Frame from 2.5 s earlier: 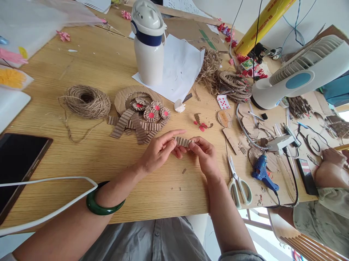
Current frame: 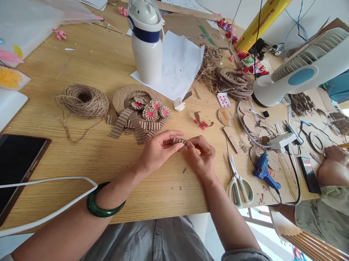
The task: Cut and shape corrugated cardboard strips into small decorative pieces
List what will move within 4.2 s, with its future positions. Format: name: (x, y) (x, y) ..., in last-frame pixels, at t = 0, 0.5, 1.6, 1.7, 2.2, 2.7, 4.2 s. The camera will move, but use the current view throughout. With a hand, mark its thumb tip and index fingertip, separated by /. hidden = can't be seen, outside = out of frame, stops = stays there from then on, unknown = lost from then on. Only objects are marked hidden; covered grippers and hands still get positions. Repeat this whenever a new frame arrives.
left hand: (184, 145)/(184, 135) (179, 140)/(184, 132) (182, 140)/(181, 141) (181, 138)/(181, 141) (183, 141)/(182, 144) stops
right hand: (187, 142)/(185, 147) (200, 135)/(197, 135) (194, 139)/(191, 133) (192, 140)/(190, 134) (192, 142)/(197, 141) (185, 145)/(183, 143) (194, 138)/(189, 146)

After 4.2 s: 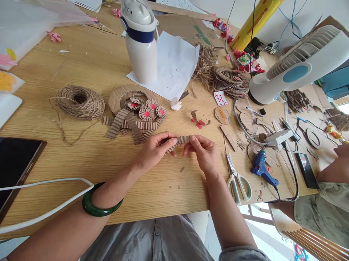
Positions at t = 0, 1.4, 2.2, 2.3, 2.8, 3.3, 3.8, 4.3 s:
corrugated cardboard strip: (180, 141) (180, 140) (181, 137) (181, 136) (174, 145) (170, 169) (171, 177) (167, 185)
scissors with pale handles: (236, 176) (236, 176) (236, 176) (236, 176) (236, 176) (234, 175) (230, 172) (205, 215)
left hand: (179, 139)/(181, 142) (181, 144)/(184, 137) (169, 137)/(171, 134) (167, 136)/(169, 133) (179, 150)/(178, 138) (173, 171)/(172, 168) (173, 180)/(173, 176) (169, 181)/(168, 181)
right hand: (190, 137)/(185, 145) (185, 143)/(186, 136) (195, 134)/(194, 132) (194, 134)/(194, 135) (179, 143)/(180, 144) (237, 186)/(238, 175) (233, 181)/(234, 165) (216, 243)/(187, 199)

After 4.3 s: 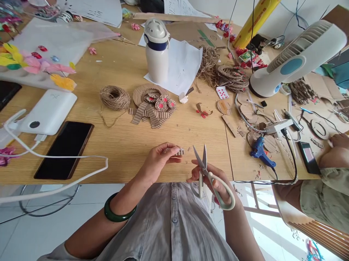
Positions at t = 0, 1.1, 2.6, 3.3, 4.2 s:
corrugated cardboard strip: (179, 152) (175, 156) (183, 165) (180, 161) (175, 156)
scissors with pale handles: (207, 174) (198, 179) (203, 167) (200, 166) (201, 183)
left hand: (180, 148)/(179, 151) (181, 156)/(178, 157) (191, 165)/(186, 165) (184, 160)/(180, 161) (181, 154)/(178, 152)
right hand: (213, 181)/(194, 163) (207, 176)/(186, 164) (193, 162)/(194, 153) (188, 163)/(190, 153) (197, 194)/(187, 183)

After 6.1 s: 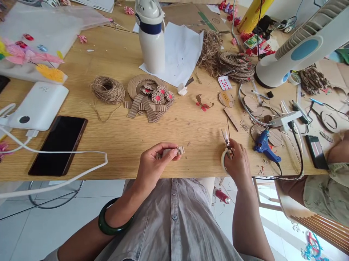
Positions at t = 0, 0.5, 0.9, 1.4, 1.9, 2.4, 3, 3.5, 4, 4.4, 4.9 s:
corrugated cardboard strip: (174, 151) (176, 152) (176, 156) (176, 155) (179, 153) (187, 148) (194, 142) (211, 143) (209, 143) (206, 130) (187, 114)
left hand: (179, 149)/(177, 146) (181, 152)/(180, 149) (180, 155)/(182, 153) (180, 152)/(180, 152) (177, 150)/(178, 148) (183, 156)/(186, 152) (173, 146)/(173, 151) (195, 166)/(197, 142) (187, 131)/(192, 132) (196, 123)/(201, 120) (186, 112)/(187, 116)
right hand: (226, 152)/(227, 139) (192, 155)/(190, 153) (187, 154)/(184, 158) (194, 144)/(194, 150) (187, 151)/(186, 154) (188, 152)/(187, 153) (207, 146)/(204, 148) (222, 151)/(218, 152) (220, 148)/(216, 147) (217, 126)/(213, 131) (191, 109)/(188, 113)

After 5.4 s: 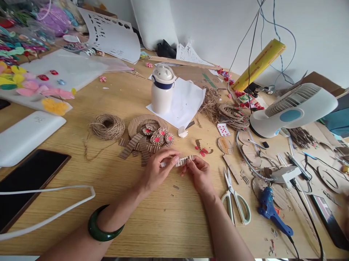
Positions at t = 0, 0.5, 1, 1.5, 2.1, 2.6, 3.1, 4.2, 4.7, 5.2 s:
corrugated cardboard strip: (182, 161) (182, 162) (182, 165) (185, 171) (188, 174) (189, 176) (187, 170) (189, 177) (183, 167) (184, 167)
scissors with pale handles: (232, 193) (232, 193) (232, 193) (229, 201) (206, 217) (202, 213) (223, 203) (231, 194) stops
left hand: (178, 158)/(181, 156) (182, 165)/(185, 159) (183, 167)/(181, 165) (185, 172)/(184, 172) (189, 173)/(188, 177) (189, 176)/(191, 177) (187, 172)/(185, 174) (190, 177)/(190, 178) (184, 169)/(185, 171) (179, 165)/(184, 159)
right hand: (186, 160)/(184, 166) (188, 161)/(184, 167) (218, 181)/(216, 175) (230, 212)/(229, 192) (217, 234)/(193, 197) (211, 221)/(189, 196) (217, 195)/(212, 180) (196, 172)/(194, 176) (185, 168)/(185, 168) (187, 166)/(187, 168)

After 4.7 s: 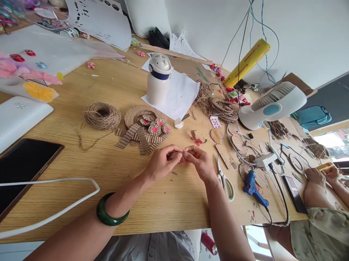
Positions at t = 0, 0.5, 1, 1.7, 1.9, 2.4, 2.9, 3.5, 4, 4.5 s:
corrugated cardboard strip: (182, 153) (183, 153) (187, 147) (184, 149) (182, 148) (181, 145) (184, 153) (192, 151) (185, 159) (179, 156)
left hand: (183, 154)/(183, 157) (178, 150)/(183, 145) (182, 156)/(184, 152) (179, 154)/(180, 156) (179, 153)/(180, 156) (182, 154)/(181, 157) (179, 151)/(179, 154) (183, 158)/(180, 163) (186, 160)/(188, 156) (184, 157)/(182, 159)
right hand: (184, 153)/(184, 154) (185, 152)/(184, 155) (185, 154)/(184, 154) (182, 156)/(182, 156) (183, 155)/(183, 156) (184, 155)/(183, 156) (190, 152)/(189, 154) (199, 148)/(198, 152) (191, 154)/(190, 157) (216, 169)/(216, 162)

